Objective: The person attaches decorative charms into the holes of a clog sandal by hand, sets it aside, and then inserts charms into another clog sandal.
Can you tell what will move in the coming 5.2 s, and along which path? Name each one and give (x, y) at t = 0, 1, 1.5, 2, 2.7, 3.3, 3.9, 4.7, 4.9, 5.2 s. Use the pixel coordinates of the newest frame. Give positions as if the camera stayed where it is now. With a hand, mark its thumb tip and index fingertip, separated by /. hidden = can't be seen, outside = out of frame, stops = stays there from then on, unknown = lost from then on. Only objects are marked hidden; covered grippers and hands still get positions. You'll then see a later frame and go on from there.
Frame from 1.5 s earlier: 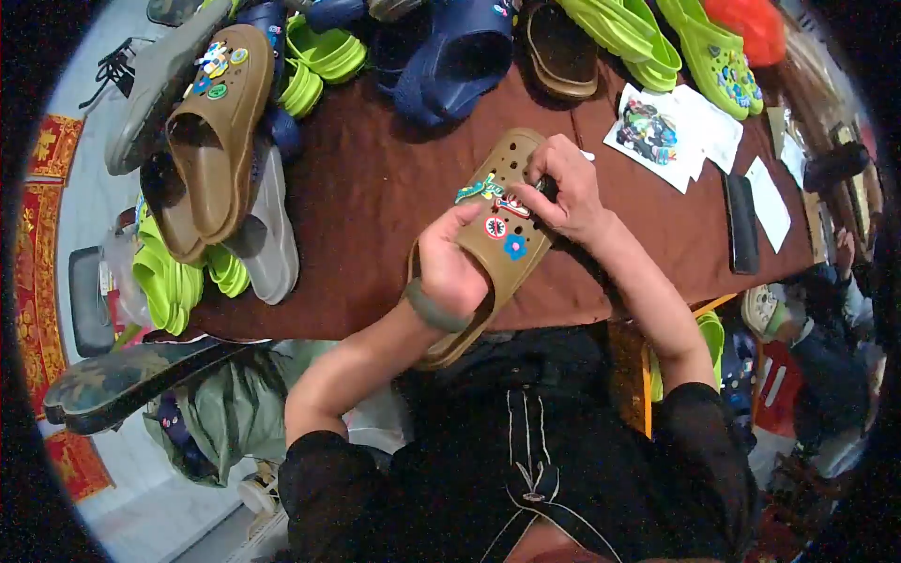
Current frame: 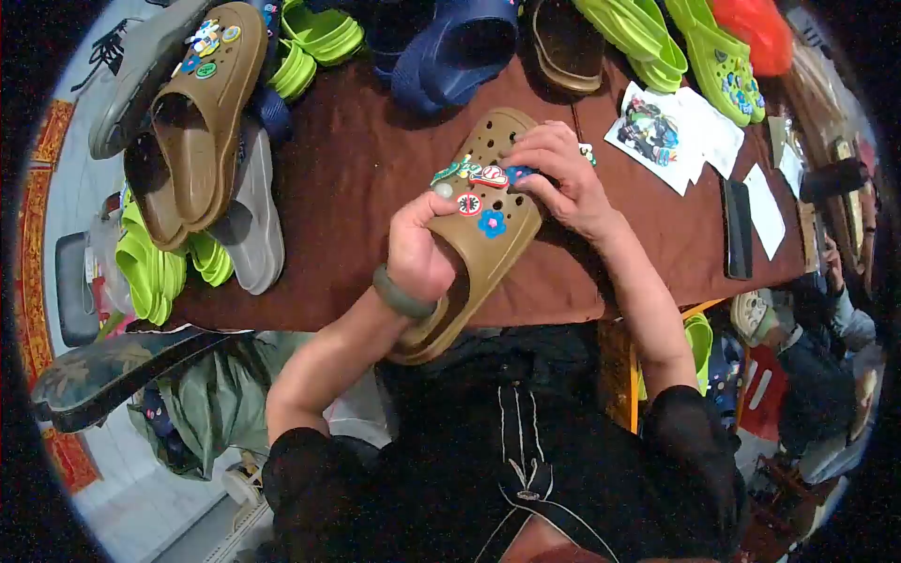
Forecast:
tan clog sandal: (469, 234) (473, 237) (470, 239) (476, 236) (449, 249) (450, 248) (455, 243) (454, 248) (449, 253) (451, 265)
small blue charm: (518, 176) hidden hidden hidden (526, 123) stops
red and white sneaker charm: (487, 176) (506, 189) (501, 178) hidden hidden hidden hidden hidden hidden hidden
teal elongated charm: (450, 170) (465, 177) (468, 178) (471, 180) (462, 179) (462, 179) (459, 183) (462, 187) (464, 192) (474, 187)
round pearl charm: (445, 191) (457, 200) (458, 203) (459, 204) (450, 204) (449, 202) (446, 208) (449, 216) (449, 219) (457, 217)
round red and white charm: (469, 204) (485, 217) (490, 220) (491, 217) (479, 223) (481, 218) (480, 221) (484, 229) stops
blue flower charm: (491, 222) (507, 236) (511, 237) (510, 240) (495, 249) (495, 246) (494, 249) (497, 256) stops
small black and white charm: hidden (566, 157) hidden hidden hidden hidden hidden (583, 118) (555, 120) (555, 120)
left hand: (447, 194)/(487, 174) (474, 194)/(502, 180) (478, 199)/(500, 180) (486, 222)/(494, 195) (484, 228)/(497, 194) (488, 225)/(499, 193) (489, 228)/(502, 191) (491, 233)/(503, 194) (492, 239)/(504, 199) (496, 241)/(499, 208)
right hand: (515, 183)/(512, 166) (538, 184)/(529, 137) (510, 180)/(506, 173) (566, 127)/(565, 120) (489, 189)/(490, 168) (510, 146)/(505, 146) (558, 129)/(558, 125) (579, 116)/(575, 114) (548, 133)/(545, 120) (482, 184)/(491, 173)

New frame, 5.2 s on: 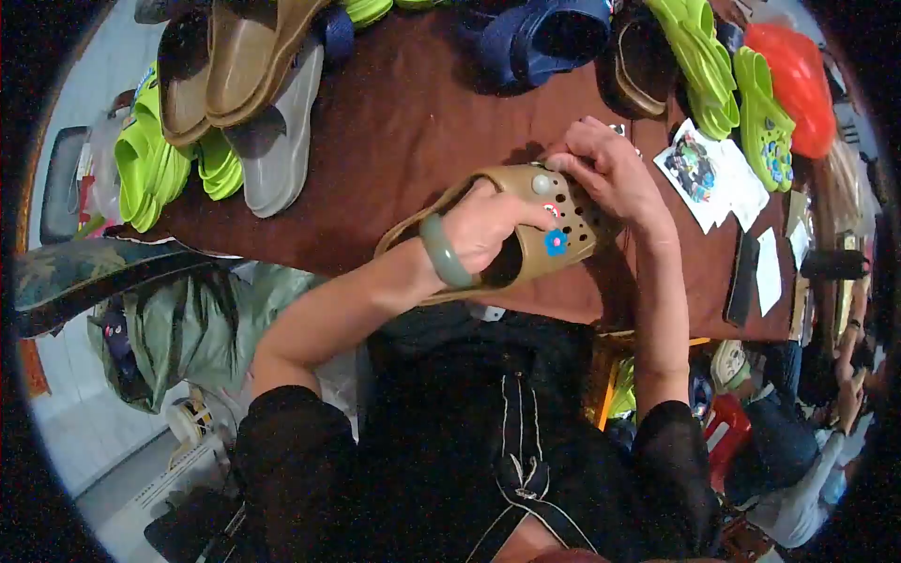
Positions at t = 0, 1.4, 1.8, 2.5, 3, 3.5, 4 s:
tan clog sandal: (504, 232) (535, 219) (555, 220) (541, 210) (509, 199) (532, 207) (520, 208)
teal elongated charm: (543, 163) hidden hidden hidden (629, 189) stops
round pearl charm: (542, 183) (539, 163) (557, 177) (626, 198) (646, 180) (672, 180) (672, 180)
round red and white charm: (550, 213) (554, 210) (554, 214) (536, 195) (508, 182) (518, 182) (520, 192)
blue flower charm: (556, 242) (550, 237) (543, 238) (528, 219) (506, 208) (518, 223) hidden
left hand: (559, 220)/(567, 190) (523, 147)/(562, 179) (533, 151)/(565, 193) (521, 148)/(540, 165) (495, 143)/(509, 156) (512, 145)/(545, 171) (504, 150)/(521, 164)
right hand: (552, 163)/(560, 156) (540, 168)/(551, 158) (545, 191)/(554, 174) (608, 203)/(622, 186) (637, 194)/(651, 175) (504, 191)/(516, 168) (512, 202)/(531, 192)

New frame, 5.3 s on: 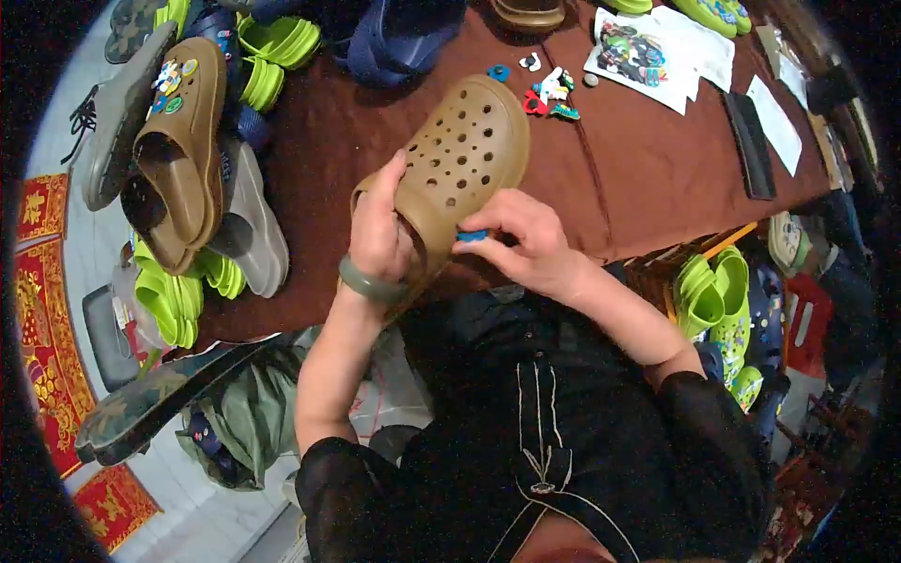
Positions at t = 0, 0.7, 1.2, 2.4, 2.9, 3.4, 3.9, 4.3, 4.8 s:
tan clog sandal: (439, 190) (425, 194) (398, 214) (389, 246) (382, 252) (392, 246) (408, 222) (409, 237) (414, 221)
blue flower charm: (472, 235) (545, 152) stops
white bunny charm: (553, 86) (553, 86) (528, 76) (420, 136) (418, 137) (420, 139) (438, 147) (489, 174) (465, 142)
left hand: (395, 163)/(436, 145) (374, 171)/(424, 154) (371, 181)/(420, 159) (394, 203)/(423, 174) (383, 204)/(402, 181) (392, 199)/(413, 175) (436, 256)/(458, 235) (442, 266)/(468, 203) (400, 208)/(434, 161)
right hand: (463, 244)/(470, 226) (565, 91)/(550, 67) (533, 87)/(521, 60) (441, 155)/(413, 131) (452, 143)/(421, 133) (452, 153)/(428, 142) (448, 162)/(419, 87) (503, 186)/(453, 137) (474, 144)/(446, 115)

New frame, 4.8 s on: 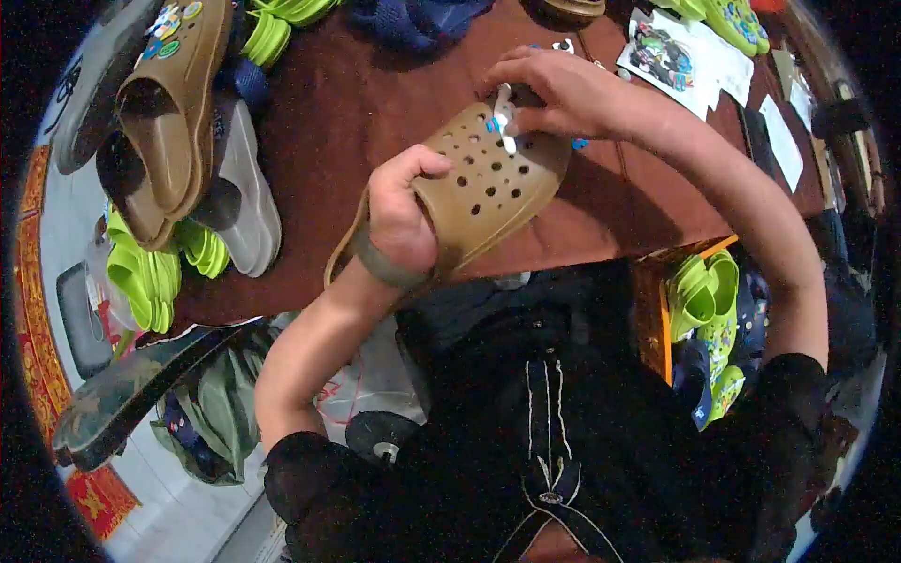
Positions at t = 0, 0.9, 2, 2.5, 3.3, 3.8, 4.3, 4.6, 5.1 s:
tan clog sandal: (453, 197) (427, 215) (429, 210) (426, 206) (432, 200) (461, 180) (465, 172) (453, 180) (443, 184)
round red and white charm: (601, 121) (601, 121) (601, 121) (601, 121) (601, 121) (601, 121) (596, 121) (564, 136) (531, 146)
white bunny charm: (504, 118) (492, 91) (486, 88) (491, 110) (494, 111) (501, 105) stops
left hand: (444, 179)/(478, 133) (414, 128)/(458, 123) (408, 124)/(465, 116) (426, 139)/(468, 130) (427, 148)/(472, 132) (406, 130)/(454, 128) (416, 123)/(488, 123) (414, 134)/(471, 131) (409, 135)/(470, 127)
right hand: (515, 121)/(487, 87) (517, 97)/(505, 84) (502, 92)/(501, 79) (534, 141)/(512, 121) (514, 113)/(515, 96) (554, 54)/(552, 50) (608, 129)/(602, 110) (570, 144)/(569, 128) (535, 160)/(539, 142)

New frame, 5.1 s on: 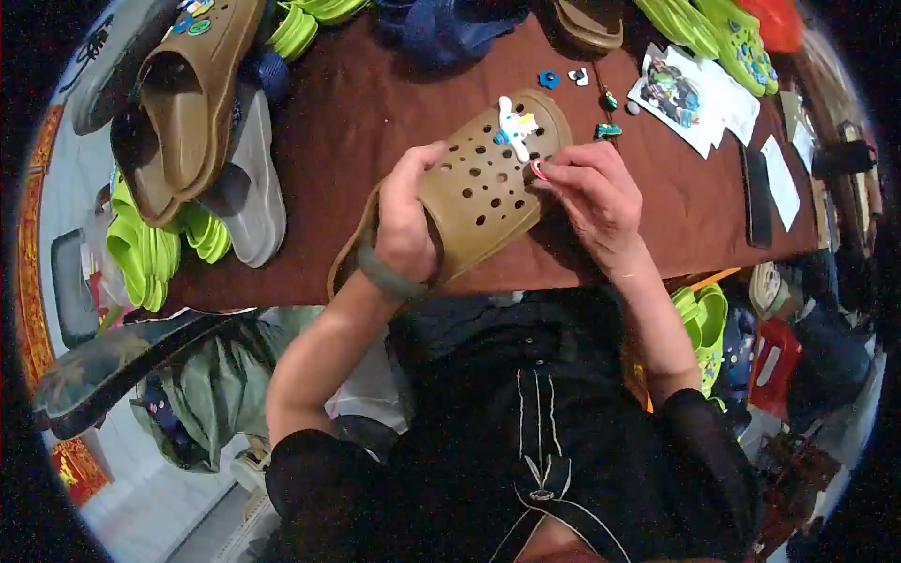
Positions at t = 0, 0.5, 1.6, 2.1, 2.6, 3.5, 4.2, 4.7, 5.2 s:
tan clog sandal: (453, 197) (449, 199) (460, 196) (480, 188) (472, 195) (428, 219) (430, 222) (442, 212) (442, 211)
round red and white charm: (539, 169) (534, 158) (519, 183) (517, 186) (513, 183) (543, 165) (526, 177) stops
white bunny charm: (515, 128) (513, 129) (518, 129) (520, 127) (519, 129) (491, 137) (492, 138) (501, 131) (505, 131)
left hand: (427, 146)/(484, 145) (435, 150)/(490, 148) (441, 153)/(484, 161) (466, 178)/(486, 176) (466, 187)/(489, 190) (470, 190)/(497, 182) (470, 193)/(497, 187) (464, 196)/(493, 200) (465, 188)/(496, 180)
right hand: (542, 183)/(548, 166) (559, 177)/(542, 155) (543, 231)/(533, 186) (519, 259)/(517, 214) (519, 250)/(517, 212) (542, 185)/(542, 171) (543, 217)/(528, 187) (575, 177)/(563, 152) (633, 123)/(636, 107)

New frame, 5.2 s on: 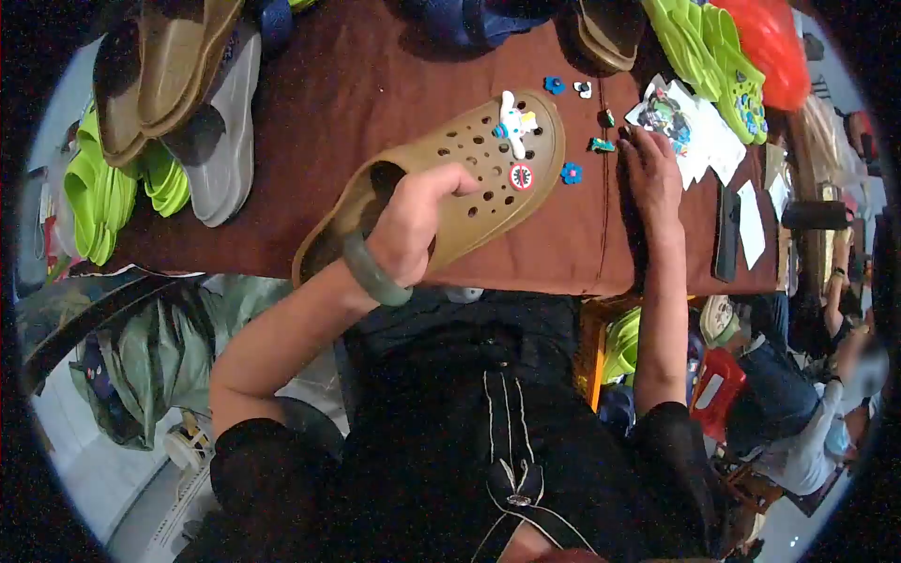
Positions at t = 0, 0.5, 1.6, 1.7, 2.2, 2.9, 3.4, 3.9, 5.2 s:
tan clog sandal: (434, 193) (431, 195) (421, 209) (423, 209) (427, 209) (448, 224) (440, 210) (440, 184) (414, 210)
round pearl charm: (625, 132) (579, 143) hidden hidden (501, 124) (528, 166) (513, 142) (494, 115) hidden
round red and white charm: (521, 176) (521, 177) hidden hidden (525, 193) (545, 228) (546, 209) (526, 170) hidden
white bunny charm: (517, 124) (515, 124) hidden hidden (522, 146) (553, 180) (549, 161) (521, 117) hidden
small green round charm: (607, 118) (607, 118) (607, 118) (607, 118) hidden hidden hidden hidden (459, 141)
left hand: (464, 173)/(494, 171) (466, 168)/(486, 155) (478, 175)/(496, 153) (479, 176)/(497, 153) (480, 174)/(500, 158) (501, 231)/(507, 207) (457, 164)/(499, 159) (420, 102)/(505, 122) (411, 111)/(488, 138)
right hand: (627, 144)/(633, 130) (581, 159)/(587, 137) (520, 177)/(513, 163) (513, 179)/(508, 169) (520, 127)/(512, 114) (542, 170)/(523, 130) (530, 140)/(521, 104) (588, 90)/(588, 75) (515, 169)/(474, 145)

